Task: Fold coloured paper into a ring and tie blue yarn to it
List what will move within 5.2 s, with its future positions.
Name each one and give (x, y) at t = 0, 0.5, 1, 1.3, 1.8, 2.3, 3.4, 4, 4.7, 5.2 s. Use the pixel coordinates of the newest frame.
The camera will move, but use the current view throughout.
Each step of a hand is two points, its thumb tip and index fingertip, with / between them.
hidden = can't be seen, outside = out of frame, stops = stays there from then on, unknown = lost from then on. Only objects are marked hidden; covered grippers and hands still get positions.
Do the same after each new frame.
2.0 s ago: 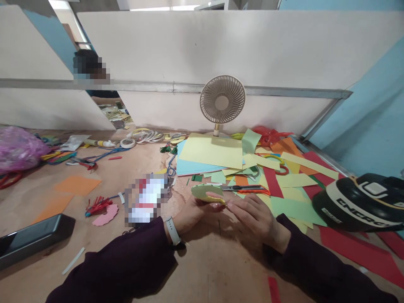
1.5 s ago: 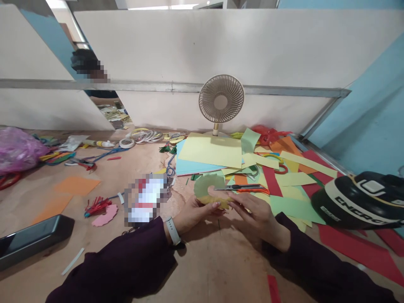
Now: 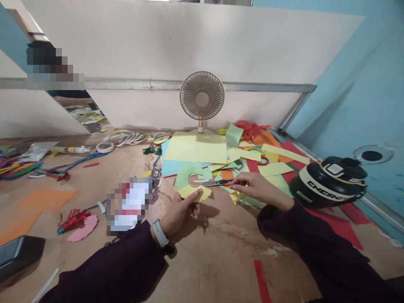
green and yellow paper ring: (193, 181) (194, 183) (200, 191) (199, 190) (198, 186) (195, 183) (199, 192) (203, 200) (208, 210) (194, 196)
small folded yellow paper piece: (235, 197) (234, 193) (217, 194) (220, 194) (216, 196) (212, 191) (216, 200) hidden hidden (221, 194)
left hand: (202, 191)/(201, 202) (202, 192)/(201, 202) (207, 201)/(216, 197) (206, 200)/(216, 196) (200, 194)/(212, 195) (194, 190)/(206, 189) (206, 204)/(213, 198) (209, 213)/(214, 204) (211, 224)/(216, 215) (208, 206)/(211, 201)
right hand: (230, 187)/(232, 190) (239, 195)/(241, 196) (223, 198)/(223, 201) (218, 196)/(218, 181) (222, 190)/(218, 190) (226, 197)/(212, 192) (216, 202)/(213, 196) (212, 208)/(207, 196) unknown

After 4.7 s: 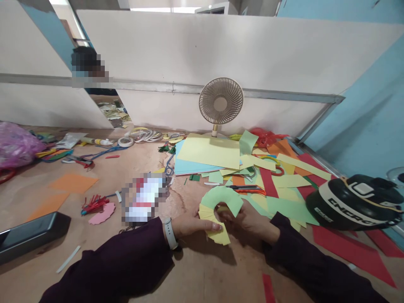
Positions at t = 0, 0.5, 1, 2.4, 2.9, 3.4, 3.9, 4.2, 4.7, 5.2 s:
green and yellow paper ring: (219, 213) (206, 197) (205, 204) (211, 195) (211, 192) (211, 190) (211, 191) (214, 193) (215, 195) (215, 196)
small folded yellow paper piece: hidden (234, 198) (226, 205) (227, 206) (225, 203) (224, 200) (225, 200) (228, 202) (228, 207) (229, 210)
left hand: (222, 227)/(226, 219) (219, 209)/(222, 204) (220, 213)/(222, 210) (224, 212)/(228, 201) (224, 212)/(230, 202) (219, 203)/(223, 197) (222, 206)/(223, 213) (222, 208)/(221, 218) (222, 210)/(220, 222) (224, 215)/(221, 225)

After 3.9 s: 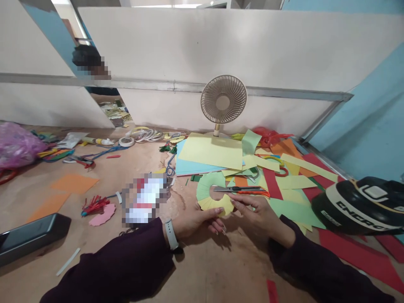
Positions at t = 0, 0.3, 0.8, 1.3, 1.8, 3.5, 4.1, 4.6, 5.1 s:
green and yellow paper ring: (213, 193) (215, 195) (216, 197) (217, 198) (213, 191) (231, 208) stops
small folded yellow paper piece: (228, 203) (231, 205) (231, 210) (231, 213) (230, 197) hidden hidden hidden hidden
left hand: (224, 209)/(225, 216) (225, 211)/(223, 221) (224, 214)/(222, 226) (227, 218)/(224, 229) (226, 214)/(231, 212) (224, 223)/(224, 212) (227, 224)/(226, 212) (223, 216)/(227, 214) (224, 215)/(227, 215)
right hand: (235, 202)/(225, 197) (235, 200)/(226, 196) (232, 206)/(223, 202) (232, 210)/(224, 207) (229, 202)/(220, 198) (237, 211)/(227, 207) (238, 205)/(226, 209) (235, 205)/(224, 208) (235, 206)/(224, 208)

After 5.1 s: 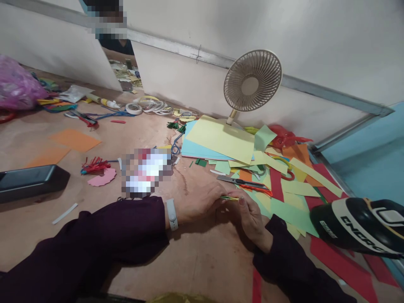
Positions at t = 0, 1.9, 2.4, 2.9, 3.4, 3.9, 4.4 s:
green and yellow paper ring: (230, 199) (222, 191) stops
large yellow paper sheet: (222, 140) (222, 140) (214, 130) (235, 138) (228, 143) (241, 126) (247, 133)
light blue paper sheet: (200, 151) (200, 151) (208, 144) (225, 156) (213, 154) (238, 133) (244, 146)
left hand: (226, 203)/(229, 204) (223, 185)/(221, 170) (218, 182)/(217, 172) (216, 179)/(214, 167) (219, 176)/(211, 160) (213, 174)/(210, 159) (227, 179)/(228, 179)
right hand: (239, 198)/(227, 197) (239, 170)/(234, 154) (237, 139)/(231, 129) (255, 155)/(246, 144) (237, 166)/(230, 148) (265, 135)/(262, 125) (271, 145)/(264, 137)

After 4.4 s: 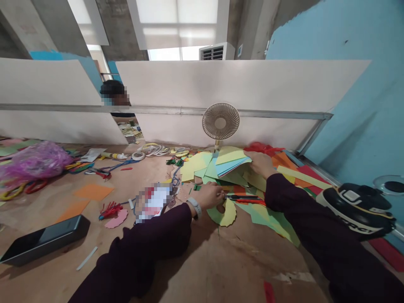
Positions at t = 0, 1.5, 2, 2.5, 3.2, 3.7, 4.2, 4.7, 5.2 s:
large yellow paper sheet: (230, 155) (229, 166) stops
light blue paper sheet: (229, 166) (208, 176) stops
ball of blue yarn: hidden (217, 188) (217, 193) (217, 195) (207, 200) (205, 182) (225, 187) (204, 198) (240, 185)
left hand: (223, 197)/(223, 197) (220, 182)/(218, 181) (219, 185)/(217, 185) (215, 185)/(217, 186) (213, 206)/(214, 195) (202, 184)/(199, 181) (235, 223)/(240, 213) (224, 221)/(220, 237) (209, 212)/(209, 223)

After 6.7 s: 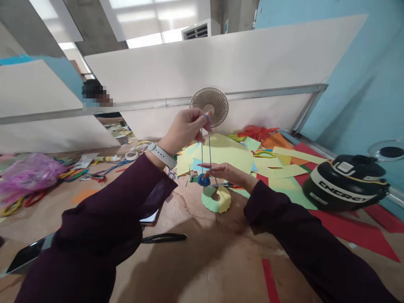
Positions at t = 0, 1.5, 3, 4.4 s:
ball of blue yarn: (204, 179) (239, 181) (247, 188) (247, 188)
left hand: (213, 113)/(210, 127) (169, 172)/(168, 175) (238, 170)/(225, 177) (241, 169)/(232, 179)
right hand: (209, 173)/(204, 179) (235, 171)/(237, 177) (235, 167)/(242, 175) (244, 156)/(244, 156)

